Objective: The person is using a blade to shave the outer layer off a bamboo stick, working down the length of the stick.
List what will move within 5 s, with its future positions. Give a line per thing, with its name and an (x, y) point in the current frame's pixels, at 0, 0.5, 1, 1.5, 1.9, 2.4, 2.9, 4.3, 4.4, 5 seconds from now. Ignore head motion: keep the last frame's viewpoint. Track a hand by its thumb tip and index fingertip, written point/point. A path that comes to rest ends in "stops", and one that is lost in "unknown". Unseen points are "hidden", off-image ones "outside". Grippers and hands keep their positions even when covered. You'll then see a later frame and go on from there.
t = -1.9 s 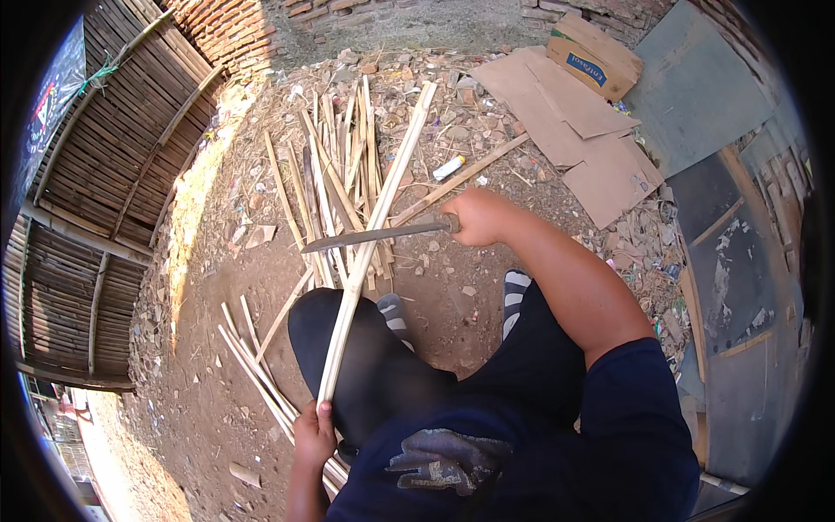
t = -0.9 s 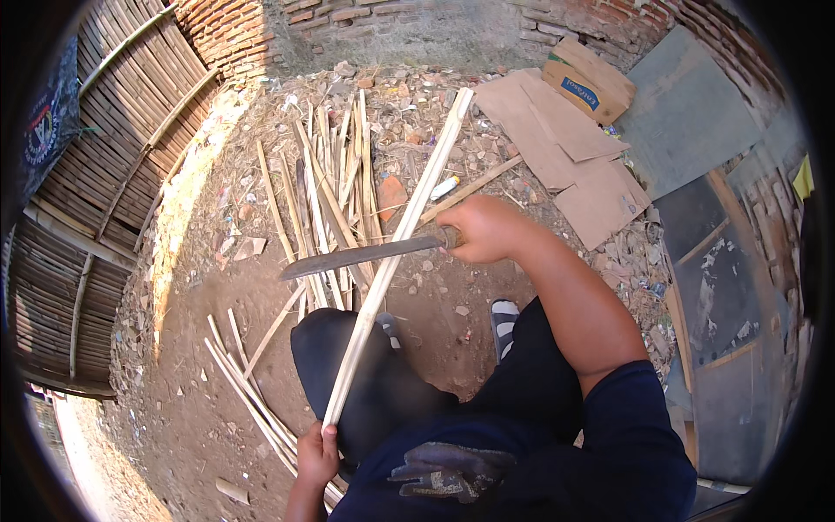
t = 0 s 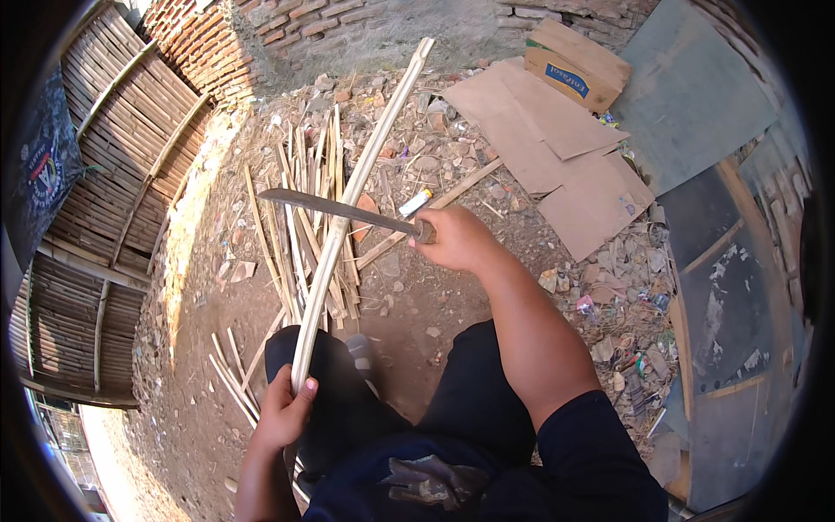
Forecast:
long pale bamboo strip: (344, 217) (361, 220) (355, 224) (364, 218) (362, 208) (356, 217) (365, 217) (328, 236) (326, 245) (324, 262)
machete with wooden handle: (363, 215) (354, 232) (329, 299) (334, 316) (345, 235) (359, 210) (339, 289) (370, 205) (356, 233) (355, 238)
left hand: (315, 379)/(310, 389) (328, 371)/(318, 376) (327, 375)/(314, 383) (333, 371)/(317, 380) (332, 371)/(316, 380) (329, 375)/(315, 384) (335, 372)/(319, 381) (306, 397)/(296, 402) (306, 401)/(295, 407) (297, 404)/(291, 416)
right hand: (411, 243)/(416, 224) (415, 256)/(408, 234) (401, 287)/(386, 271) (400, 294)/(385, 279) (410, 258)/(405, 238) (414, 245)/(414, 222) (410, 283)/(399, 267) (421, 242)/(426, 219) (413, 258)/(415, 235) (406, 259)/(411, 237)

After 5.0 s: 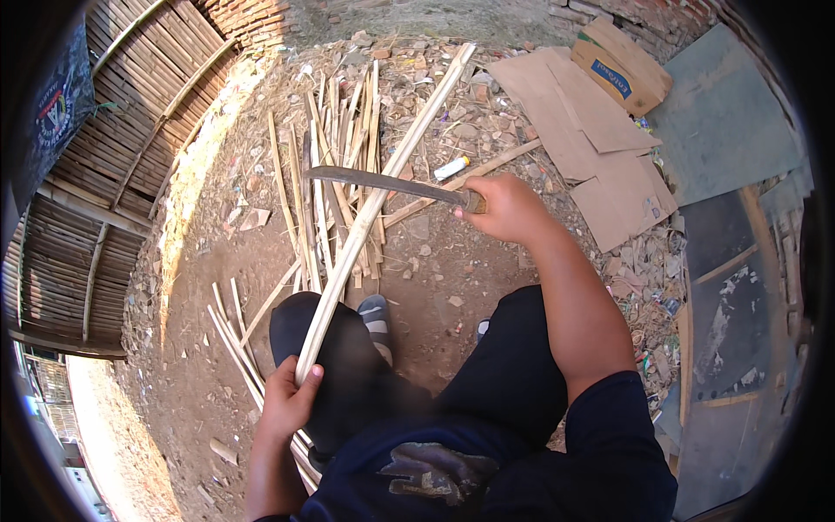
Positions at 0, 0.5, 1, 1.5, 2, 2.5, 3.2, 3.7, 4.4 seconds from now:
long pale bamboo strip: (370, 209) (364, 223) (369, 216) (410, 201) (416, 208) (395, 211) (423, 207) (416, 207) (404, 205)
machete with wooden handle: (410, 188) (381, 209) (354, 224) (377, 266) (376, 291) (358, 286) (394, 250) (379, 282) (410, 198)
left hand: (321, 366)/(311, 379) (317, 366)/(305, 382) (314, 368)/(303, 384) (331, 356)/(318, 375) (335, 357)/(323, 372) (323, 362)/(311, 379) (337, 356)/(321, 372) stops
right hand: (462, 217)/(469, 195) (435, 233)/(444, 214) (410, 258)/(419, 232) (438, 269)/(443, 243) (448, 280)/(442, 257) (432, 280)/(427, 262) (457, 264)/(458, 244) (444, 280)/(443, 256) (462, 232)/(464, 213)

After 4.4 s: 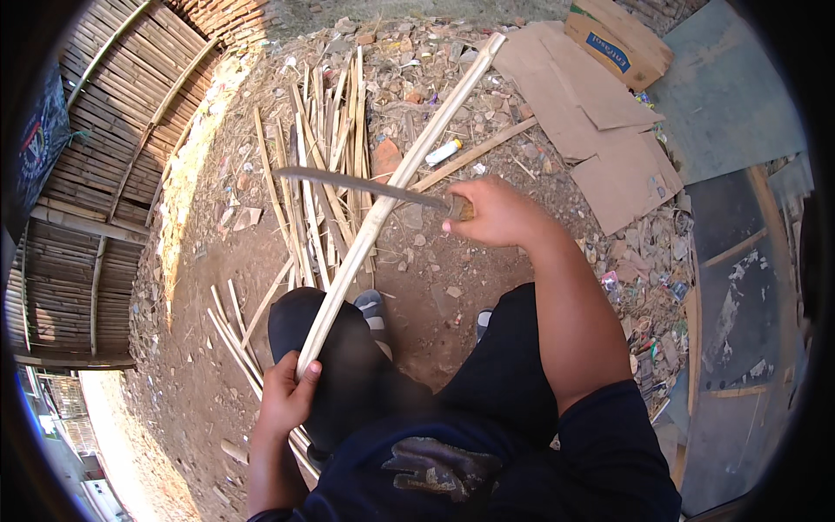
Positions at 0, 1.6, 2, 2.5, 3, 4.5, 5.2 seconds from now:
machete with wooden handle: (391, 192) (368, 275) (374, 223) (379, 209) (402, 168) (394, 164) (410, 127)
right hand: (450, 226)/(452, 204) (438, 279)/(433, 248) (449, 244)/(441, 220) (448, 239)/(441, 207) (453, 213)/(456, 187) (449, 210)/(453, 185) (457, 188)/(462, 167)

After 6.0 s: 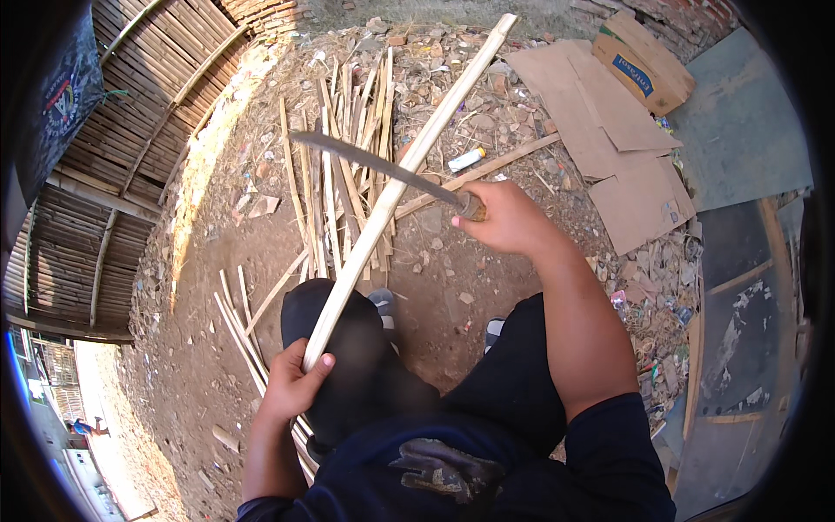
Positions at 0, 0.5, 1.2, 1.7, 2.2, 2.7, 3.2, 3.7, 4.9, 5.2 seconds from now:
long pale bamboo strip: (395, 189) (389, 186) (407, 194) (403, 199) (423, 207) (410, 196) (395, 192) (412, 203) stops
machete with wooden handle: (402, 175) (465, 117) (484, 109) (453, 127) (371, 287) (421, 152) (475, 111) (379, 260) (394, 201) (407, 194)
right hand: (460, 224)/(463, 199) (483, 194)/(492, 175) (491, 181)/(502, 163) (481, 190)/(494, 166) (437, 282)/(436, 258) (464, 209)/(475, 188) (493, 177)/(505, 156) (444, 260)/(444, 233) (457, 235)/(461, 207) (468, 228)/(470, 202)

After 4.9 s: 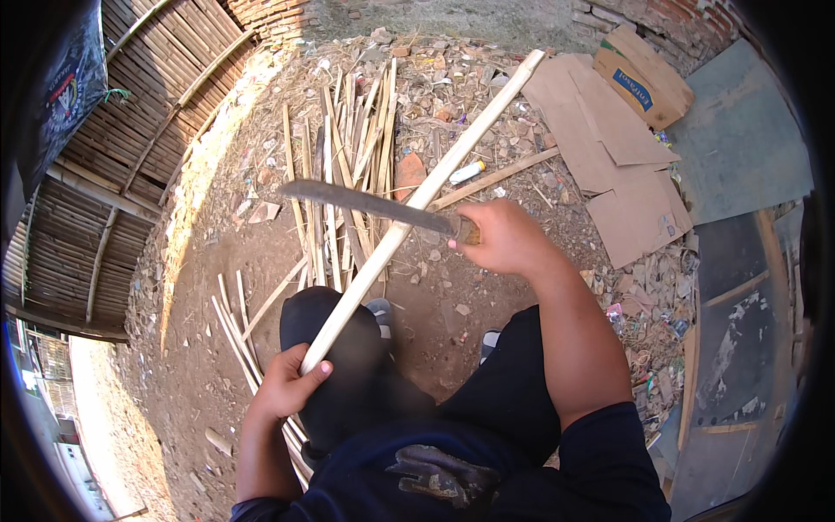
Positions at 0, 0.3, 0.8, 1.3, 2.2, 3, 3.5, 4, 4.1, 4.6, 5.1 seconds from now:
long pale bamboo strip: (414, 207) (417, 212) (422, 223) (415, 205) (407, 216) (418, 218) (408, 214) (430, 225) (421, 218) (432, 235) (425, 223)
machete with wooden handle: (395, 211) (408, 205) (373, 303) (382, 250) (421, 185) (482, 130) (499, 137) (394, 267) (452, 169) (387, 289) (402, 235)
right hand: (456, 246)/(461, 219) (468, 240)/(470, 214) (438, 293)/(439, 269) (449, 268)/(446, 241) (472, 234)/(477, 212) (495, 193)/(506, 180) (492, 195)/(502, 188) (460, 280)/(454, 252) (493, 223)/(501, 198) (452, 292)/(451, 264) (464, 262)/(466, 233)

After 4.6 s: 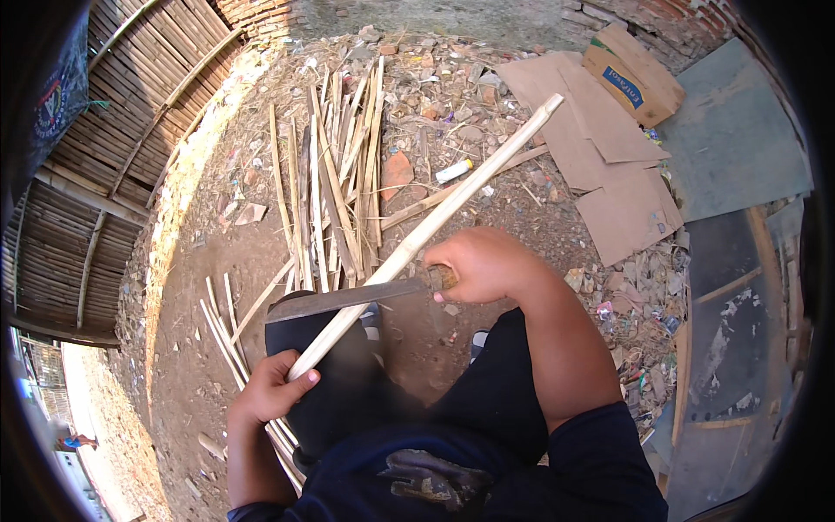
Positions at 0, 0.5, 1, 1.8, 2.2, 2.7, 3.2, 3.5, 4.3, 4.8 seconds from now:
long pale bamboo strip: (419, 236) (412, 224) (404, 219) (407, 219) (400, 223) (415, 228) (409, 221) (400, 220) (405, 224) (403, 213)
machete with wooden handle: (374, 292) (388, 237) (466, 133) (423, 174) (444, 158) (375, 283) (400, 218) (420, 183) (500, 145) (467, 151)
right hand: (440, 295)/(439, 266) (452, 264)/(454, 233) (482, 199)/(494, 184) (463, 227)/(470, 198) (479, 214)/(485, 191) (441, 296)/(437, 262) (455, 259)/(456, 227) (469, 234)/(470, 208) (500, 199)/(510, 189) (495, 214)/(498, 195)

